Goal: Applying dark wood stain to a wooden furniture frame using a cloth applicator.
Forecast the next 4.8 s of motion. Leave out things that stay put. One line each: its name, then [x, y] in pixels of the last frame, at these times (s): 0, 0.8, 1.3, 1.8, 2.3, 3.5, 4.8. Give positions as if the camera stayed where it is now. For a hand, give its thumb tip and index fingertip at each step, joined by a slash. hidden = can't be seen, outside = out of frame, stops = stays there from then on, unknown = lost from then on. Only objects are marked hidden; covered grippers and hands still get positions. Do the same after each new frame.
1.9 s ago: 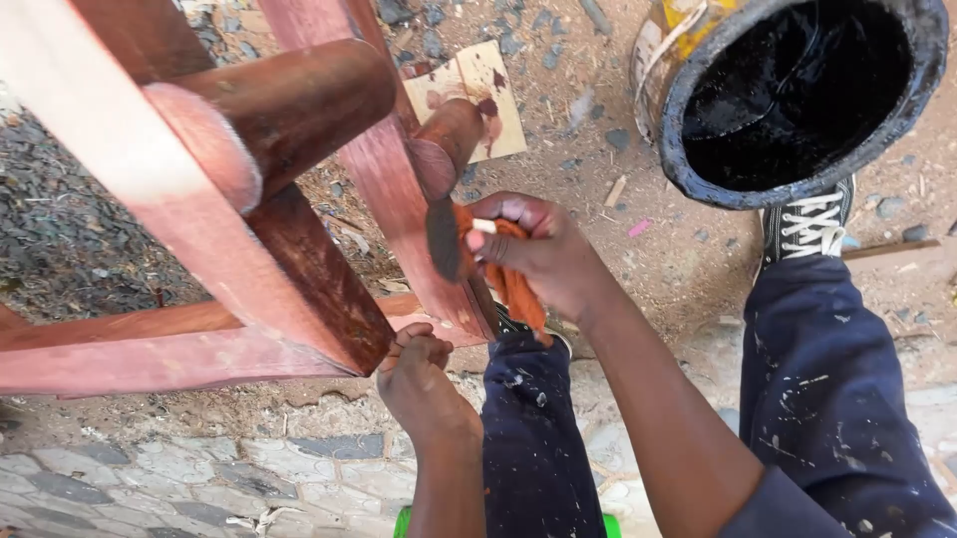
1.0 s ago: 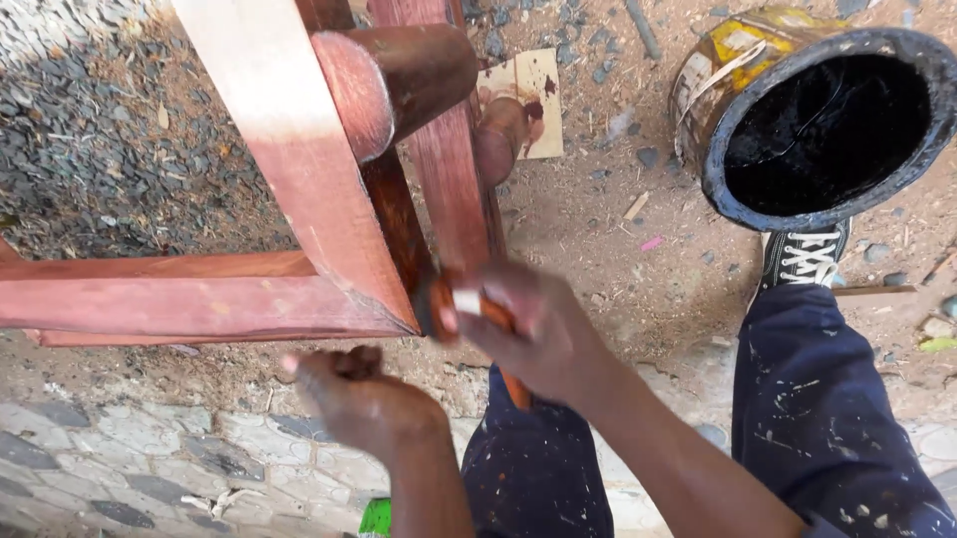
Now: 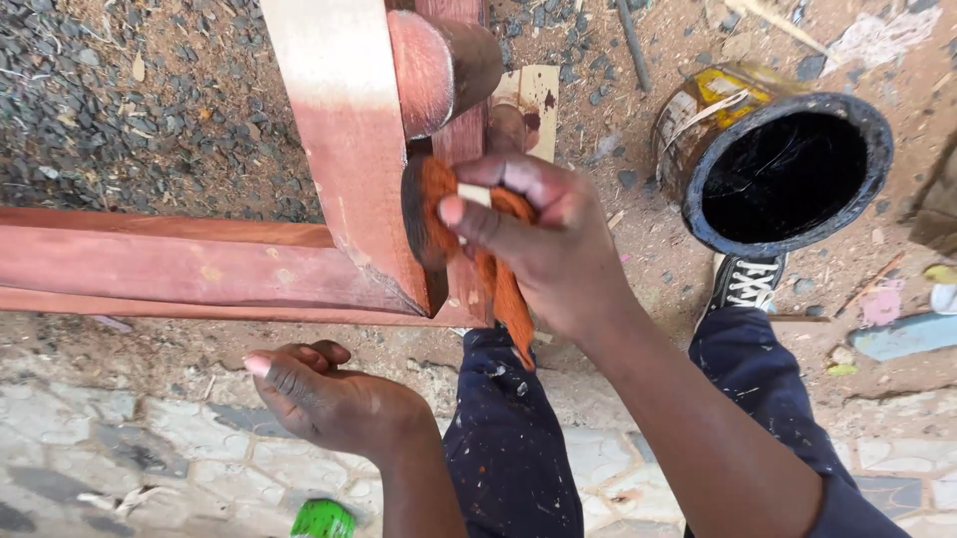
orange cloth and sponge applicator: [456, 224] [416, 336] [469, 337] [484, 291] [504, 326] [531, 357] [729, 176]
left hand: [254, 366]/[306, 373] [298, 393]/[332, 394] [320, 354]/[364, 363] [349, 337]/[390, 346] [356, 346]/[396, 347] [386, 333]/[416, 339] [575, 292]/[592, 302]
right hand: [447, 215]/[447, 203] [419, 364]/[391, 339] [463, 335]/[458, 323] [477, 284]/[464, 273] [490, 324]/[489, 326] [523, 347]/[523, 347] [741, 158]/[739, 161]

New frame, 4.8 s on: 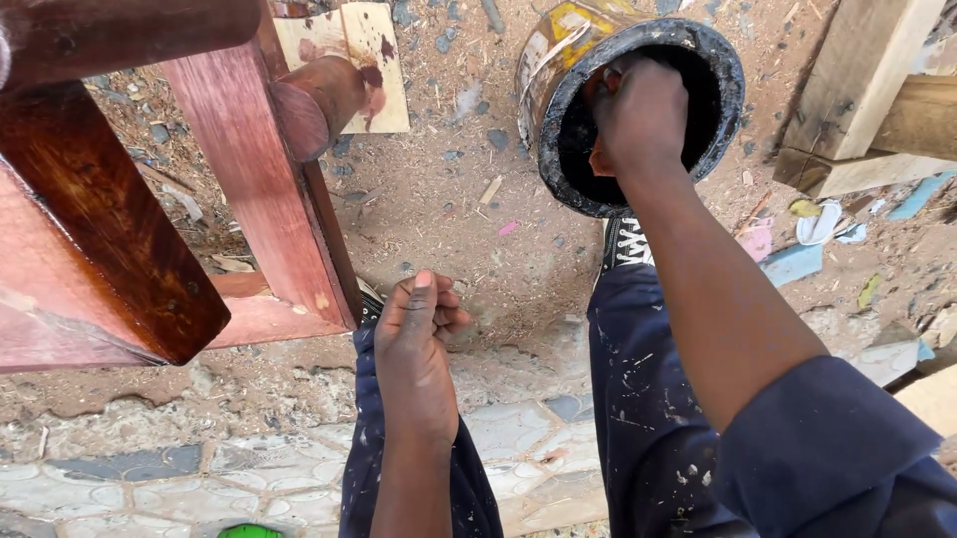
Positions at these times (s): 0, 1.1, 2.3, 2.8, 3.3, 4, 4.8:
orange cloth and sponge applicator: [603, 120] [606, 162] [920, 159] [917, 118] [433, 169] [367, 106] [312, 48]
yellow can of dark stain: [634, 108] [634, 108] [736, 2] outside stops
left hand: [423, 280]/[447, 288] [472, 257]/[486, 265] [642, 150]/[615, 44] [623, 76]/[623, 59] [613, 172]/[617, 242] [613, 139]/[612, 206] [536, 47]/[568, 134]
right hand: [613, 98]/[611, 102] [604, 126]/[581, 141] [910, 120]/[850, 98] [910, 89]/[886, 69] [440, 141]/[431, 131] [380, 102]/[364, 85] [349, 97]/[283, 67]

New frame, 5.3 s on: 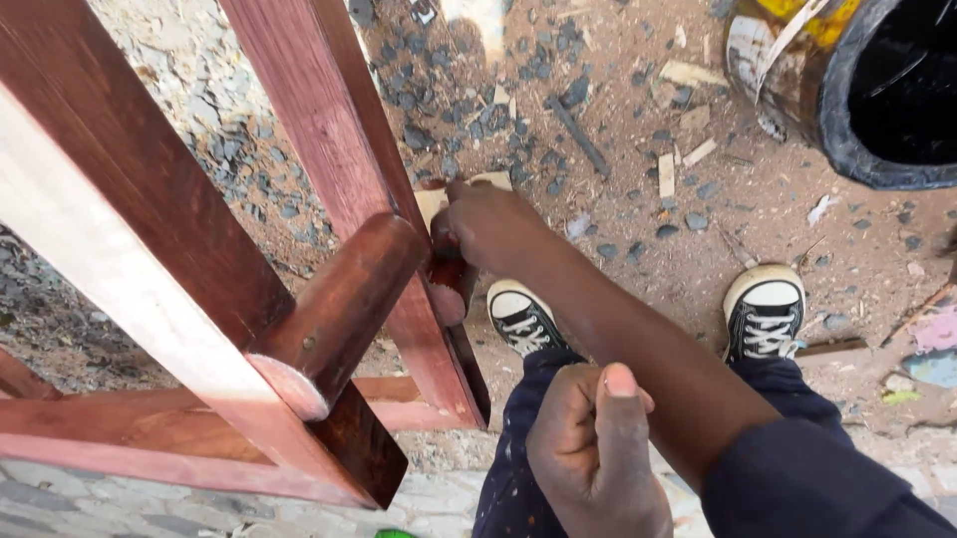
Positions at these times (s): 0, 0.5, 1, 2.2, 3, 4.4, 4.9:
orange cloth and sponge applicator: [444, 251] [454, 273] [495, 249] [508, 289] [452, 392] [469, 361] [488, 288]
left hand: [616, 371]/[645, 415] [596, 369]/[626, 413] [611, 382]/[629, 434] [703, 427]/[719, 473] [587, 521]/outside [643, 472]/[640, 537] [713, 458]/[694, 523]
right hand: [478, 239]/[443, 240] [462, 283]/[439, 277] [501, 248]/[491, 234] [505, 289]/[504, 262] [460, 403]/[455, 391] [472, 350]/[447, 345] [489, 284]/[484, 265]

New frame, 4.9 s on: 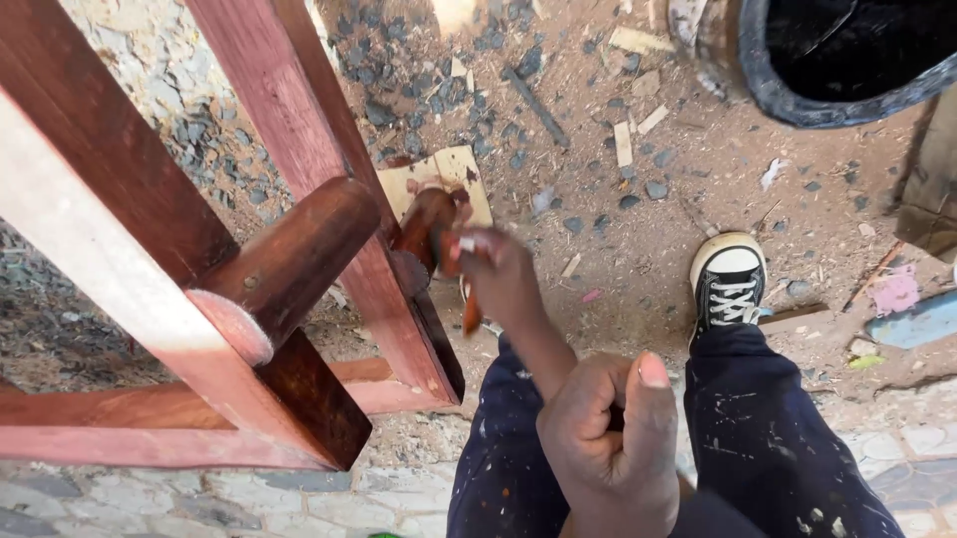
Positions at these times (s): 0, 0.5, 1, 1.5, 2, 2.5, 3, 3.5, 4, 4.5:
orange cloth and sponge applicator: [456, 257] [465, 233] [461, 302] [471, 391] [472, 409] [930, 168] [780, 22] outside [821, 29] outside
yellow can of dark stain: [830, 48] [830, 48] [830, 48] [830, 48] [830, 48] [830, 48] [830, 48] outside outside outside
left hand: [651, 363]/[641, 434] [646, 366]/[647, 436] [679, 367]/[667, 433] [685, 355]/[678, 420] [688, 366]/[680, 437] [703, 434]/[701, 506] [605, 105]/[612, 103] [702, 45]/[671, 8] [708, 93]/[701, 41] [734, 109]/[708, 34]
right hand: [457, 253]/[452, 235] [466, 223]/[456, 207] [451, 283]/[437, 295] [470, 373]/[464, 382] [474, 386]/[464, 399] [891, 175]/[911, 85] outside outside outside outside

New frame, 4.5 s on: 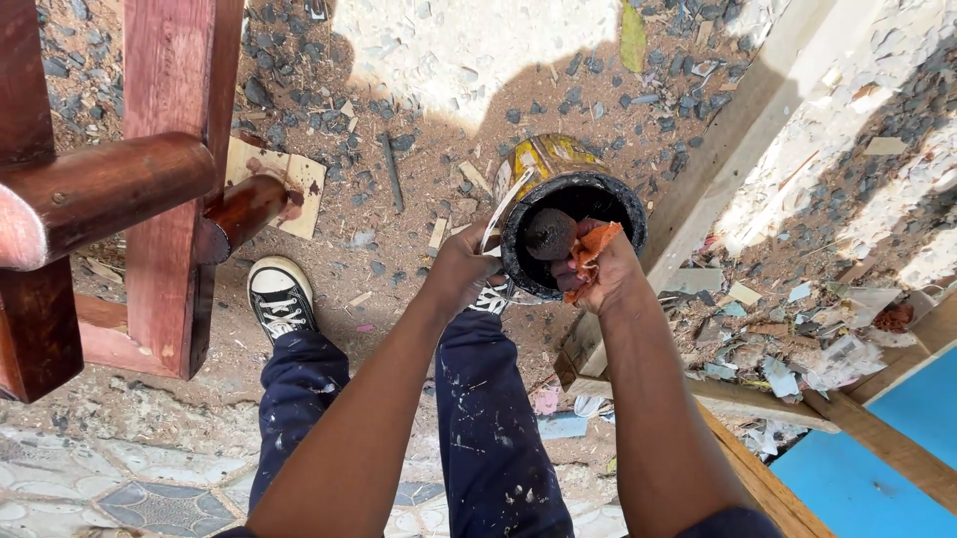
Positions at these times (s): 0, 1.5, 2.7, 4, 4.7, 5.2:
orange cloth and sponge applicator: [571, 244] [525, 136] [98, 248] [111, 238] [219, 225] [152, 242]
yellow can of dark stain: [568, 221] [523, 82] stops
left hand: [494, 266]/[503, 218] [402, 307]/[409, 274] outside outside outside outside
right hand: [567, 233]/[574, 244] [522, 109]/[535, 99] [116, 261]/[88, 227] [127, 253]/[105, 223] [231, 206]/[237, 197] [128, 231]/[144, 236]

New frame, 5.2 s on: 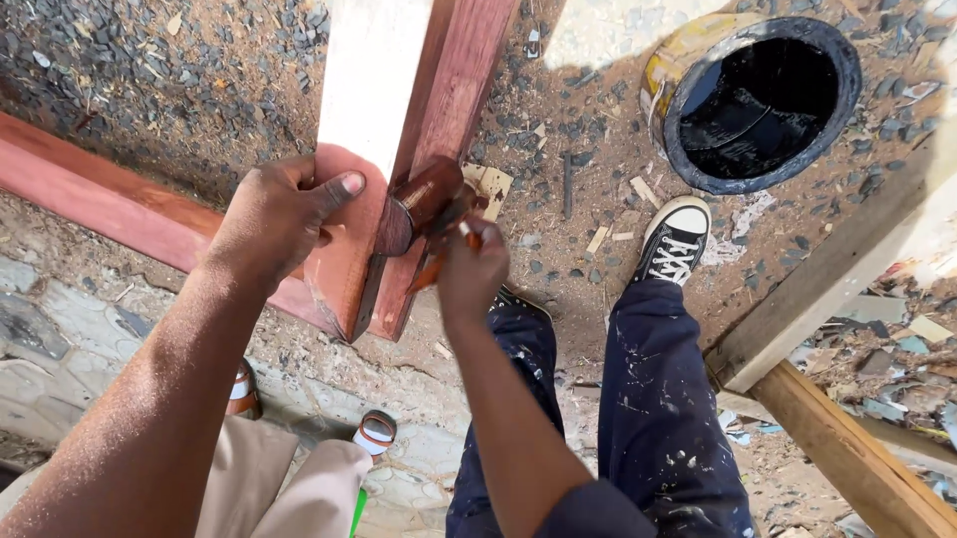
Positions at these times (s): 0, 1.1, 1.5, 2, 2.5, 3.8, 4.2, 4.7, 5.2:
orange cloth and sponge applicator: [452, 232] [391, 352] [402, 339] [431, 261] [417, 267] hidden [416, 233] hidden hidden
left hand: [360, 180]/[351, 190] [363, 178]/[357, 191] [363, 175]/[356, 177] [362, 176]/[354, 191] [257, 340]/[269, 294] [534, 446]/[545, 425] [488, 489]/[513, 474] [497, 456]/[518, 441] [497, 494]/[517, 484]
right hand: [439, 223]/[446, 227] [392, 335]/[391, 336] [393, 323]/[394, 313] [417, 257]/[425, 241] [413, 264]/[404, 243] [446, 248]/[427, 233] [446, 244]/[428, 229] [428, 265]/[403, 257] [444, 233]/[427, 219]

